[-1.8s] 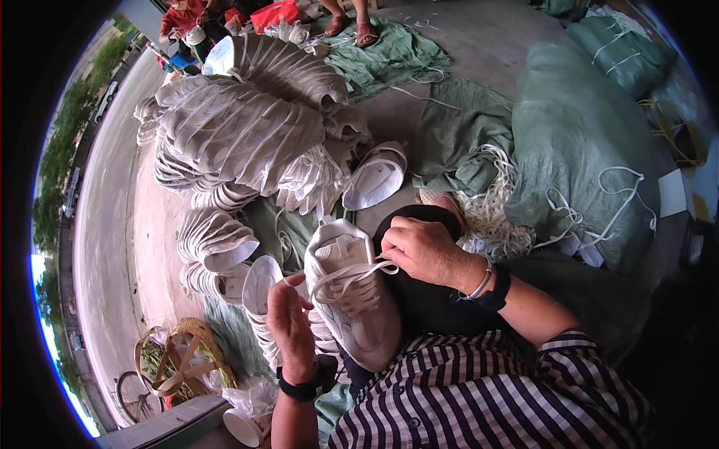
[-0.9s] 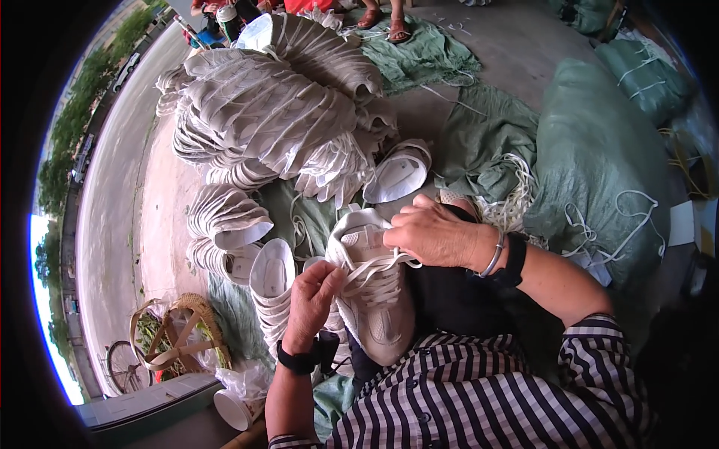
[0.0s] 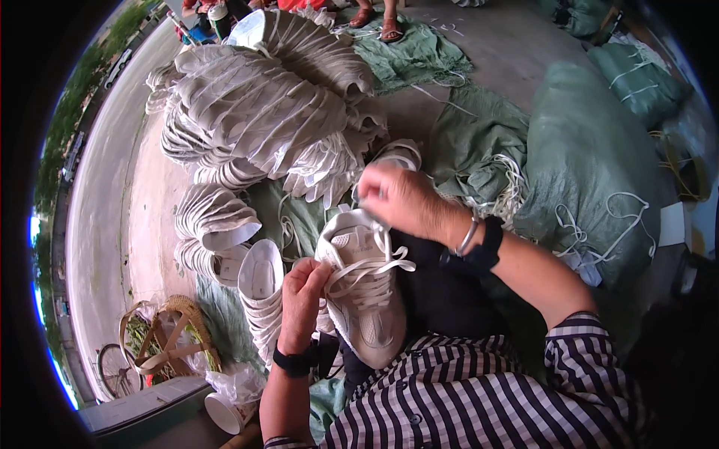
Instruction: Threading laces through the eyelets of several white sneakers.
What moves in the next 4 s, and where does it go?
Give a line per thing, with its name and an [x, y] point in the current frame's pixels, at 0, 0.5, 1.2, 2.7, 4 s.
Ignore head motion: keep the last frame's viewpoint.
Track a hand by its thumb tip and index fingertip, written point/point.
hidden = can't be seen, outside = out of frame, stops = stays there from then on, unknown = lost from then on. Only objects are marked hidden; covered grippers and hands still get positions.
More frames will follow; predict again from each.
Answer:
white sneaker: [363, 290] [364, 294] [362, 290] [346, 289] [356, 333]
white shoelace: [366, 269] [355, 282] [363, 269] [322, 286] hidden
left hand: [325, 264]/[331, 277] [328, 264]/[329, 275] [330, 263]/[335, 273] [292, 241]/[311, 234] [321, 246]/[332, 239]
right hand: [370, 199]/[370, 196] [348, 261]/[341, 256] [396, 248]/[404, 243] [390, 252]/[385, 252] [329, 209]/[310, 200]

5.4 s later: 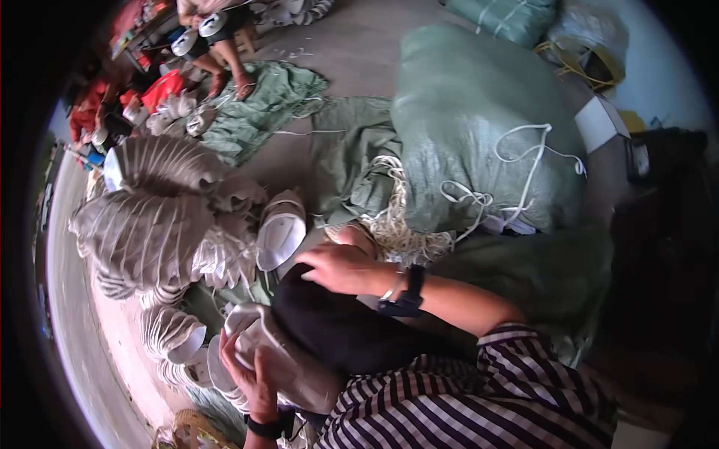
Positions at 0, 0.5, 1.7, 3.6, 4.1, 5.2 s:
white sneaker: [281, 359] [279, 355] [263, 356] [298, 342] [305, 337] [314, 327]
white shoelace: [467, 202] [467, 202] [366, 323] [323, 342] [316, 353] [313, 355]
left hand: [262, 349]/[237, 334] [248, 349]/[234, 336] [309, 396]/[319, 399] [257, 370]/[256, 372] [270, 370]/[262, 376] [224, 361]/[220, 357]
right hand: [308, 280]/[308, 266] [473, 227]/[473, 227] [408, 272]/[405, 286] [302, 357]/[303, 354] [303, 361]/[303, 358] [306, 362]/[299, 359]

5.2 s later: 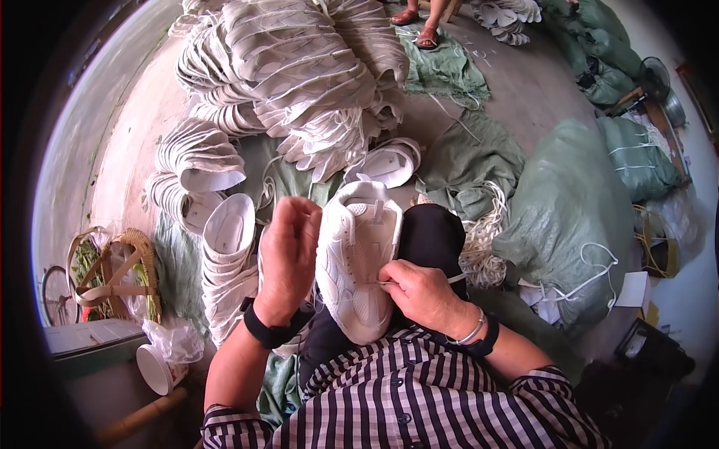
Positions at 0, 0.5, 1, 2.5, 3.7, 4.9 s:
white sneaker: [358, 260] [359, 262] [348, 262] [339, 254] [315, 259] [322, 254]
white shoelace: [375, 283] [370, 281] [378, 283] [373, 281] [380, 283] [399, 283]
left hand: [312, 219]/[309, 213] [354, 243]/[355, 229] [343, 213]/[340, 203] [359, 287]/[360, 282] [97, 305]/[101, 305] [389, 258]/[390, 263]
right hand: [389, 284]/[388, 277] [384, 280]/[385, 276] [385, 287]/[386, 279] [385, 282]/[385, 276] [634, 305]/[631, 294] [408, 280]/[411, 278]

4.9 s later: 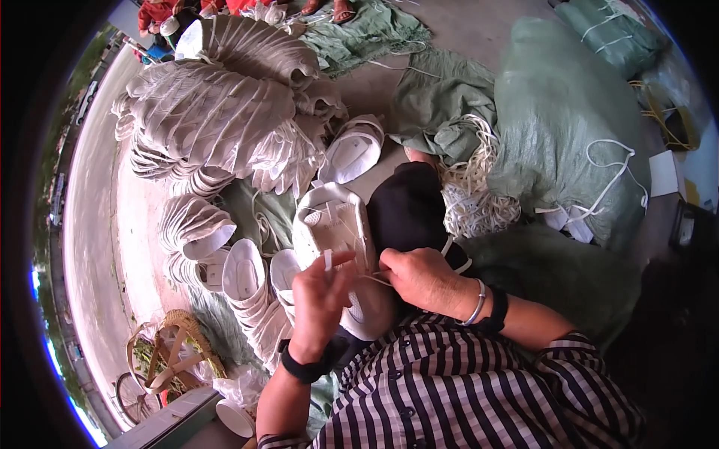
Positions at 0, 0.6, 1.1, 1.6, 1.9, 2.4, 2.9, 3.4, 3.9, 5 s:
white sneaker: [340, 256] [344, 248] [340, 242] [339, 246] [332, 247] [329, 254] [339, 255] [360, 253] [371, 249] [360, 247]
white shoelace: [373, 277] [380, 285] [388, 296] [382, 295] [389, 298] [387, 295] [382, 289] [368, 276] [355, 300] [352, 291]
left hand: [345, 262]/[355, 263] [369, 271]/[365, 271] [366, 281]/[362, 275] [334, 269]/[346, 268] [358, 268]/[357, 266] [356, 280]/[354, 271] [346, 275]/[339, 267] [322, 278]/[331, 271] [339, 298]/[339, 296] [341, 291]/[336, 297]
right hand: [384, 269]/[388, 266] [393, 271]/[389, 267] [382, 279]/[383, 283] [375, 272]/[368, 265] [384, 272]/[384, 269] [379, 268]/[382, 267] [379, 256]/[385, 259] [394, 205]/[392, 210] [361, 266]/[361, 268] [351, 279]/[344, 283]

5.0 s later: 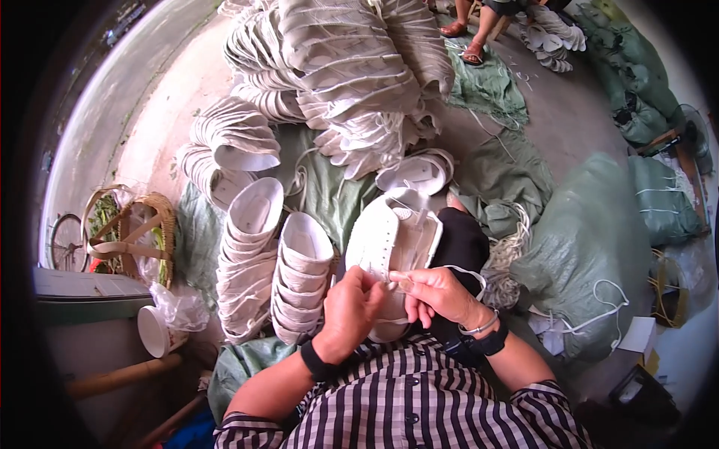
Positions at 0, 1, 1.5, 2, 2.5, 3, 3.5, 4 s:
white sneaker: [391, 256] [393, 257] [396, 252] [407, 270] [416, 274] [401, 264] [412, 269] [412, 269]
white shoelace: [391, 290] [395, 284] [398, 281] [418, 252] [422, 281] [464, 212] [486, 228] [521, 255]
left hand: [379, 284]/[368, 286] [383, 280]/[387, 259] [385, 287]/[388, 274] [410, 230]/[413, 220] [423, 224]/[421, 222] [387, 297]/[403, 252] [414, 239]/[422, 223] [474, 250]/[468, 264]
right hand: [405, 280]/[386, 279] [396, 284]/[401, 288] [393, 277]/[395, 273] [445, 203]/[444, 196] [437, 197]/[410, 201] [575, 66]/[560, 62] unknown

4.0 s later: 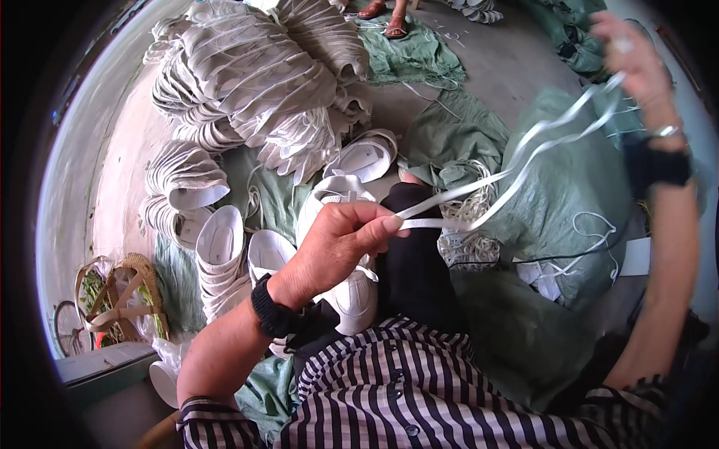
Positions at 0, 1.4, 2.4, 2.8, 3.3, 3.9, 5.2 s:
white sneaker: [343, 258] [341, 248] [338, 253] [338, 251] [333, 216] [335, 255] [336, 252]
white shoelace: [449, 210] [375, 249] [346, 226] [351, 217] [355, 235] [358, 248] [351, 269]
left hand: [397, 220]/[401, 235] [348, 281]/[351, 270] [351, 297]/[356, 283] [351, 315]/[357, 304] [350, 257]/[351, 248] [156, 249]/[162, 251] [316, 287]/[316, 290]
right hand: [611, 15]/[600, 12] [377, 279]/[377, 272] [317, 151]/[329, 181] [363, 143]/[377, 161] [359, 315]/[380, 288] [538, 196]/[533, 206] [381, 257]/[388, 258]

